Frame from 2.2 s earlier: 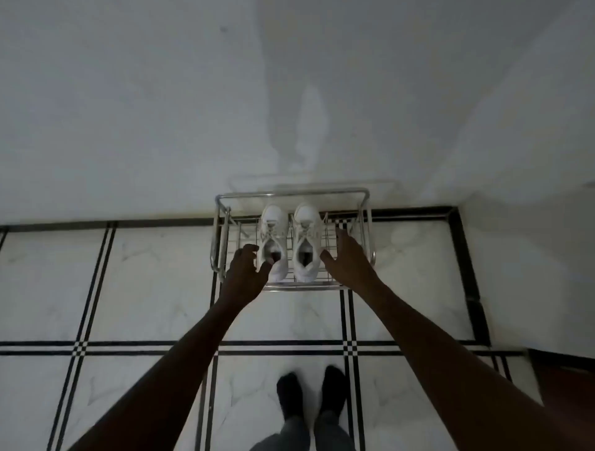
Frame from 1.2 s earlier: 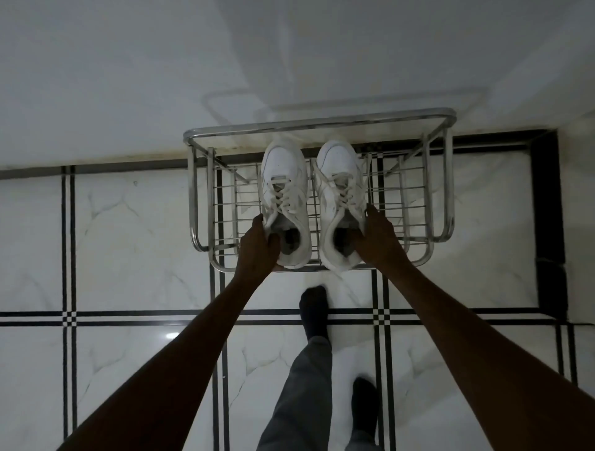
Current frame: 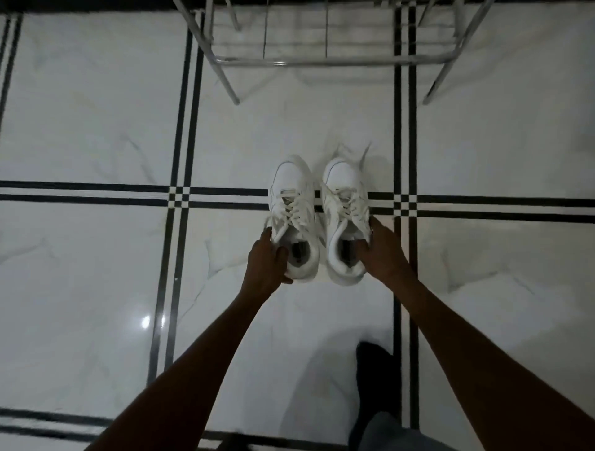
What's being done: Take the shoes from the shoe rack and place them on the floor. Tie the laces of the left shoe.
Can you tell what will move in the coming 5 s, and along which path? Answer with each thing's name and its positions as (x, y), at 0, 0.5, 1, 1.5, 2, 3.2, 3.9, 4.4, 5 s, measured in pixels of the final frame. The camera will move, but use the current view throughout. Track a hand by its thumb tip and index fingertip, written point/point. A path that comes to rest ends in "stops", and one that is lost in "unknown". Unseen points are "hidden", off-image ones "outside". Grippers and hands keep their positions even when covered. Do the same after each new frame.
white sneaker: (294, 219) (288, 224) (287, 231) (280, 239) (278, 242) (278, 248) (276, 248) (275, 251) (272, 253)
left hand: (280, 247)/(276, 229) (283, 239)/(277, 232) (280, 218)/(276, 217) (263, 223)/(265, 221) (266, 230)/(263, 225) (265, 229)/(261, 233) (256, 226)/(254, 236) (262, 234)/(256, 237) (241, 216)/(254, 220)
right hand: (358, 238)/(360, 224) (353, 235)/(368, 222) (303, 229)/(305, 228) (299, 219)/(296, 221) (293, 209)/(292, 226) (281, 233)/(284, 236) (289, 217)/(288, 222) (283, 228)/(292, 238) (289, 201)/(283, 204)

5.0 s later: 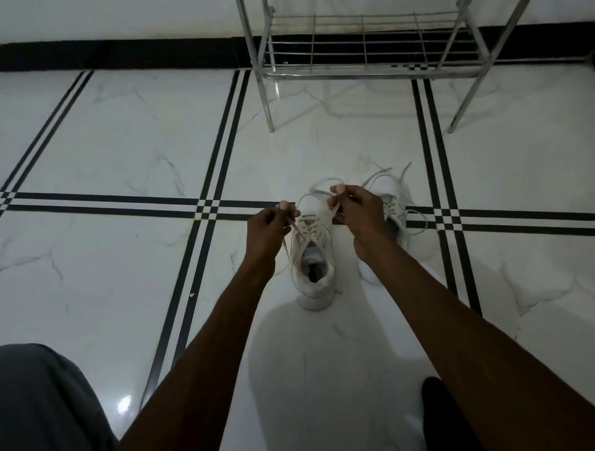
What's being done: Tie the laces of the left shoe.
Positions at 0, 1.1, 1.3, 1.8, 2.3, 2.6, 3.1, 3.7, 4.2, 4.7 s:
white sneaker: (313, 251) (300, 250) (299, 250) (299, 249) (299, 252) (304, 250) stops
left hand: (285, 203)/(295, 214) (297, 173)/(306, 182) (293, 171)/(306, 180) (289, 201)/(300, 222) (284, 194)/(290, 199) (233, 225)/(237, 230) (291, 240)/(299, 226) (264, 251)/(276, 247) (276, 241)/(285, 242) (274, 257)/(280, 243)
right hand: (337, 188)/(330, 193) (290, 215)/(285, 215) (281, 214)/(278, 217) (314, 219)/(314, 215) (304, 215)/(310, 211) (338, 223)/(354, 231) (317, 244)/(309, 234) (335, 245)/(330, 246) (327, 241)/(324, 247) (328, 243)/(327, 252)

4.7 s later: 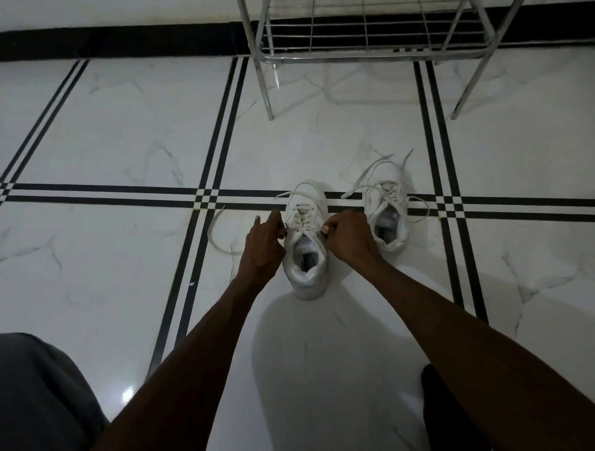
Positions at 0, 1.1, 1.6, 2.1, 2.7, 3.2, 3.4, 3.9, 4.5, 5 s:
left hand: (273, 246)/(280, 231) (290, 204)/(301, 193) (296, 201)/(285, 184) (295, 208)/(280, 192) (295, 212)/(297, 191) (267, 235)/(268, 234) (265, 233)/(264, 230) (267, 237)/(267, 233) (294, 235)/(292, 231) (278, 238)/(285, 238)
right hand: (328, 231)/(327, 239) (311, 203)/(320, 196) (304, 201)/(299, 201) (302, 201)/(298, 199) (305, 204)/(305, 201) (347, 220)/(354, 221) (354, 226)/(360, 223) (355, 221)/(355, 216) (326, 229)/(321, 223) (337, 228)/(331, 230)

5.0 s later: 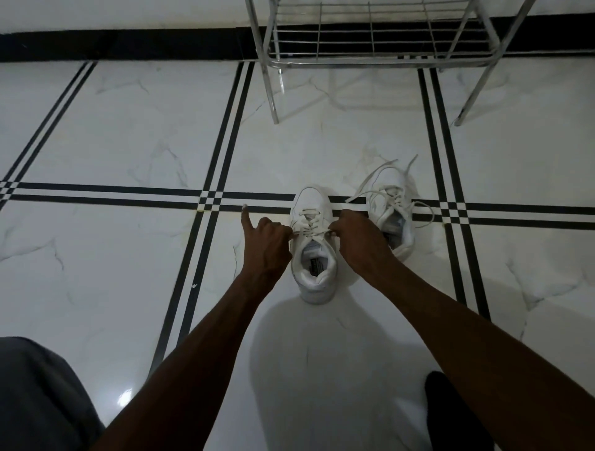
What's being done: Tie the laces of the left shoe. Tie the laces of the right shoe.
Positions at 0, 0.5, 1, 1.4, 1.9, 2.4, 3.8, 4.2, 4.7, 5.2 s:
white sneaker: (391, 219) (391, 219) (391, 219) (392, 221) (395, 222) (389, 232) (392, 239) (393, 239) (390, 239) (386, 239)
left hand: (282, 241)/(288, 241) (294, 226)/(291, 231) (289, 214)/(287, 225) (374, 197)/(370, 212) (395, 197)/(386, 211) (375, 207)/(371, 210) (393, 186)/(395, 211) (394, 186)/(396, 206) (371, 184)/(367, 192) (344, 219)/(346, 195)
right hand: (341, 232)/(335, 234) (330, 227)/(329, 231) (325, 228)/(326, 223) (420, 196)/(416, 204) (406, 202)/(404, 211) (409, 215)/(408, 212) (399, 211)/(400, 211) (402, 201)/(407, 196) (399, 192)/(411, 194) (417, 215)/(436, 208)

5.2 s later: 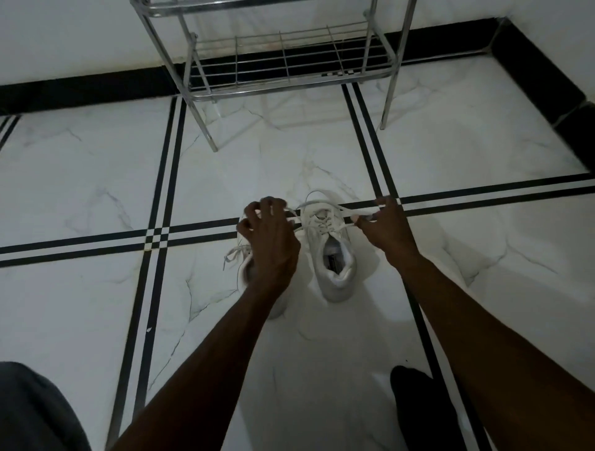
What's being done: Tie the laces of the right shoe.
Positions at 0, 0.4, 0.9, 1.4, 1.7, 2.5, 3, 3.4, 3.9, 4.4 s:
left hand: (285, 234)/(283, 211) (307, 229)/(312, 233) (294, 243)/(306, 239) (308, 233)/(305, 240) (306, 238)/(306, 245) (299, 201)/(309, 220) (312, 202)/(324, 201) (318, 205)/(312, 200) (308, 219)/(302, 196) (319, 216)/(328, 204)
right hand: (351, 218)/(369, 208) (347, 227)/(346, 234) (360, 237)/(358, 241) (350, 229)/(348, 236) (348, 230)/(346, 235) (345, 186)/(340, 203) (337, 205)/(332, 191) (328, 208)/(324, 205) (326, 212)/(323, 207) (326, 209)/(331, 204)

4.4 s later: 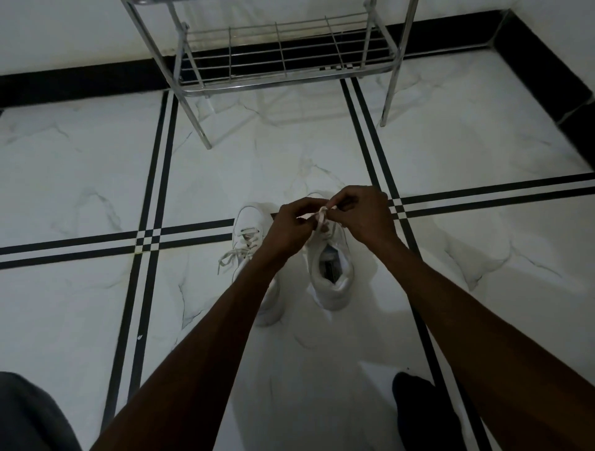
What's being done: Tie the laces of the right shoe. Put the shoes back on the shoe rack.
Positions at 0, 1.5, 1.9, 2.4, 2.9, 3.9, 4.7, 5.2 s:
white sneaker: (248, 258) (248, 258) (248, 258) (248, 258) (258, 265) (268, 205) outside outside
white sneaker: (328, 252) (326, 251) (326, 251) (326, 251) (320, 251) (317, 202) outside outside
left hand: (318, 219)/(326, 206) (301, 247)/(314, 227) (292, 251)/(307, 244) (296, 255)/(302, 256) (255, 240)/(238, 237) (259, 227)/(254, 216) outside outside
right hand: (325, 212)/(331, 206) (345, 237)/(337, 227) (354, 237)/(345, 237) (350, 240)/(347, 246) (320, 266)/(325, 238) (328, 212)/(331, 191) outside outside

